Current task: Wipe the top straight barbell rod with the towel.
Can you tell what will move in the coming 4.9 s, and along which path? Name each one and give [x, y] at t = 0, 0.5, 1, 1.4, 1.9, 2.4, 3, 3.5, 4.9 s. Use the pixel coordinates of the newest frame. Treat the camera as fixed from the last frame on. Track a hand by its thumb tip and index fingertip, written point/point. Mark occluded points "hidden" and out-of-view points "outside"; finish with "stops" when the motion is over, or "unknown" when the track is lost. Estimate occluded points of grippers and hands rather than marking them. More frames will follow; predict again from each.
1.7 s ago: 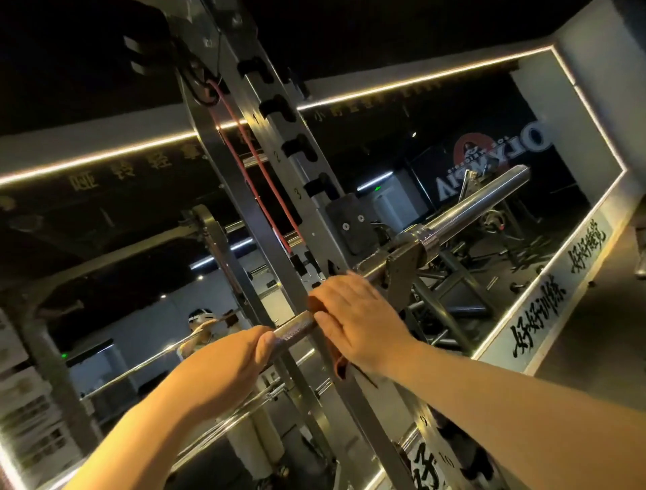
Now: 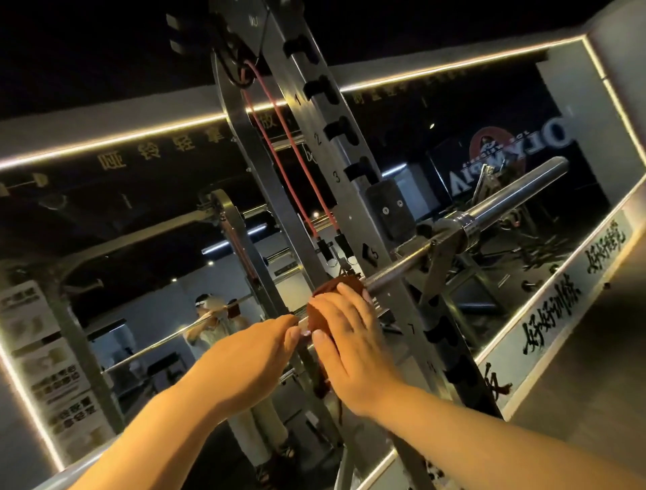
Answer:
reddish-brown towel: [331, 306] [311, 316] [302, 320] [318, 310] [282, 327] [262, 341] [287, 366] [309, 389] outside
right hand: [323, 325]/[316, 296] [290, 343]/[292, 302] [284, 339]/[286, 306] [298, 321]/[300, 307] [259, 346]/[257, 340] [239, 370]/[239, 348] [262, 345]/[258, 322] [310, 300]/[300, 290] outside

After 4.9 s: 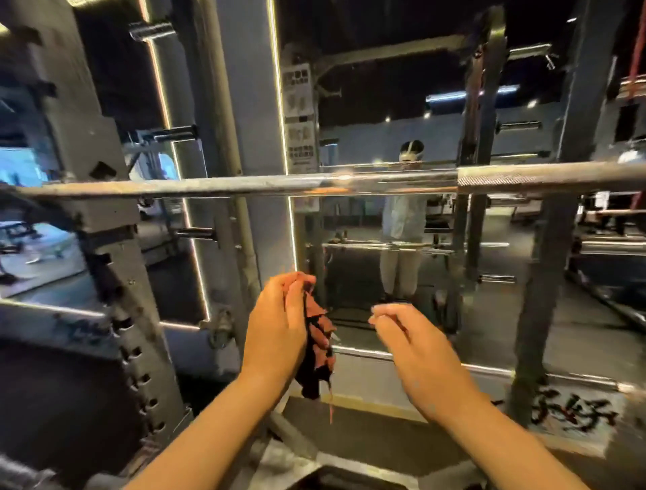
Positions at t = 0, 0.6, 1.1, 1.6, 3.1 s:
reddish-brown towel: [312, 338] outside outside hidden outside
left hand: [297, 282]/[314, 282] outside outside unknown
right hand: [373, 320]/[361, 324] outside outside outside outside

